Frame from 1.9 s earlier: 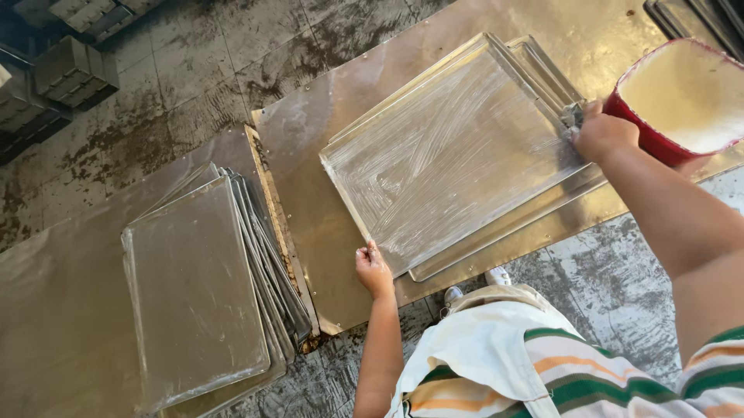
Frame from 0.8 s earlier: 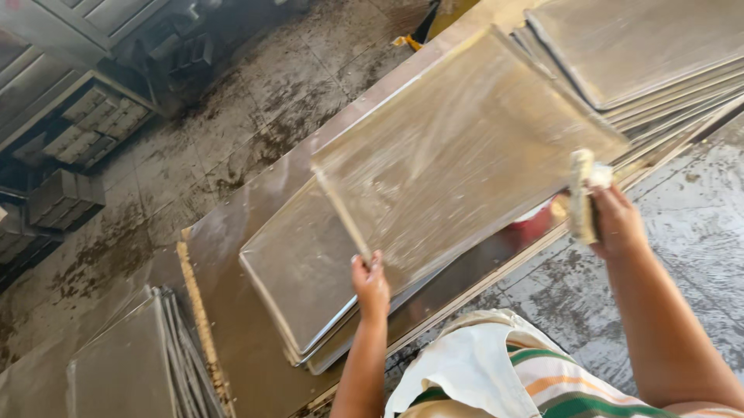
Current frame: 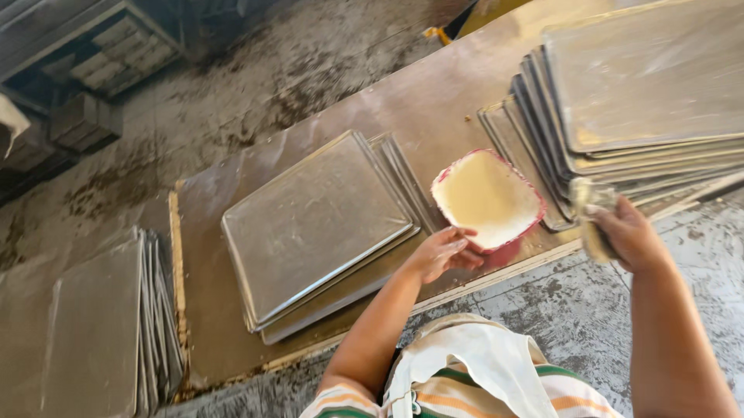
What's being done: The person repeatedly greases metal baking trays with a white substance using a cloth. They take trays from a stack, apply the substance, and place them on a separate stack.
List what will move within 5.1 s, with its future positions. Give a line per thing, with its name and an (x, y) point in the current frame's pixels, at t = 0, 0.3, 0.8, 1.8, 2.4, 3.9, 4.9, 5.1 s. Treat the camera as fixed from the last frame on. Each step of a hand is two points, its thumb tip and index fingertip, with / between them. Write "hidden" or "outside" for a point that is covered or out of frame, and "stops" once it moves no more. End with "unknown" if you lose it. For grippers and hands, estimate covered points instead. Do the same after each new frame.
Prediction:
greasy cloth: (593, 216) (473, 186) (511, 191) (380, 217) (257, 212) (396, 152) (322, 211) (315, 230)
metal baking tray: (314, 224) (314, 224) (314, 224) (307, 204) (297, 185) (317, 190) (329, 210) (328, 211)
left hand: (463, 239)/(473, 233) (357, 259)/(362, 253) (272, 306)/(267, 307) (287, 277)/(268, 267) (284, 281)/(274, 263) (281, 275)/(272, 254) (270, 260)/(275, 270) (271, 262)/(274, 275)
right hand: (592, 206)/(589, 194) (472, 198)/(487, 181) (456, 219)/(470, 197) (382, 215)/(385, 197) (262, 221)/(267, 201) (390, 152)/(396, 141) (331, 216)/(334, 212) (328, 233)/(327, 225)

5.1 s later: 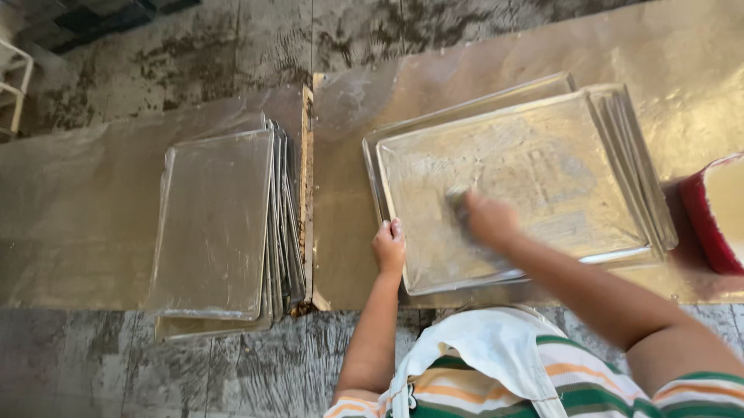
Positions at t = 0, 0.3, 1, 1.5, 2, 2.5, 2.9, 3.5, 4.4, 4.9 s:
greasy cloth: (458, 200) (601, 109) (468, 127) (430, 221) (615, 167) (529, 166) (476, 174) (527, 175) (549, 261) (641, 245)
metal baking tray: (509, 192) (515, 195) (516, 184) (506, 187) (495, 189) (500, 188) (502, 192) (489, 194) (475, 198) (526, 168)
left hand: (397, 220)/(395, 233) (403, 221)/(400, 229) (400, 220)/(398, 231) (398, 221)/(397, 231) (396, 223)/(394, 231) (394, 221)/(392, 228) (397, 223)/(394, 228) (387, 226)/(387, 230) (381, 220)/(381, 224) (415, 221)/(413, 220)
right hand: (474, 208)/(472, 198) (599, 118)/(610, 106) (463, 136)/(482, 120) (447, 233)/(450, 226) (608, 181)/(638, 167) (532, 179)/(545, 169) (488, 173)/(493, 184) (526, 181)/(537, 171) (557, 255)/(555, 251) (648, 243)/(654, 230)

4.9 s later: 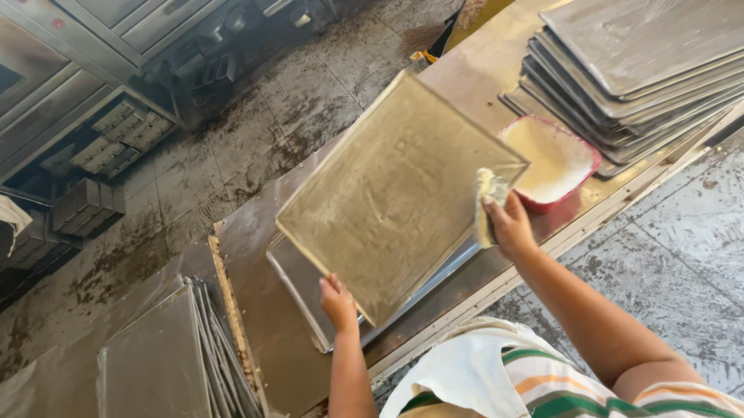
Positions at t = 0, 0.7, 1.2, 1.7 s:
greasy cloth: (488, 206) (708, 94) (587, 125) (520, 126)
metal baking tray: (398, 195) (606, 89) (627, 44) (627, 44)
left hand: (337, 279)/(336, 280) (507, 137)/(509, 134) (366, 236)/(363, 233) (337, 324)/(322, 334)
right hand: (490, 202)/(489, 191) (721, 82)/(725, 81) (592, 134)/(601, 117) (531, 136)/(527, 129)

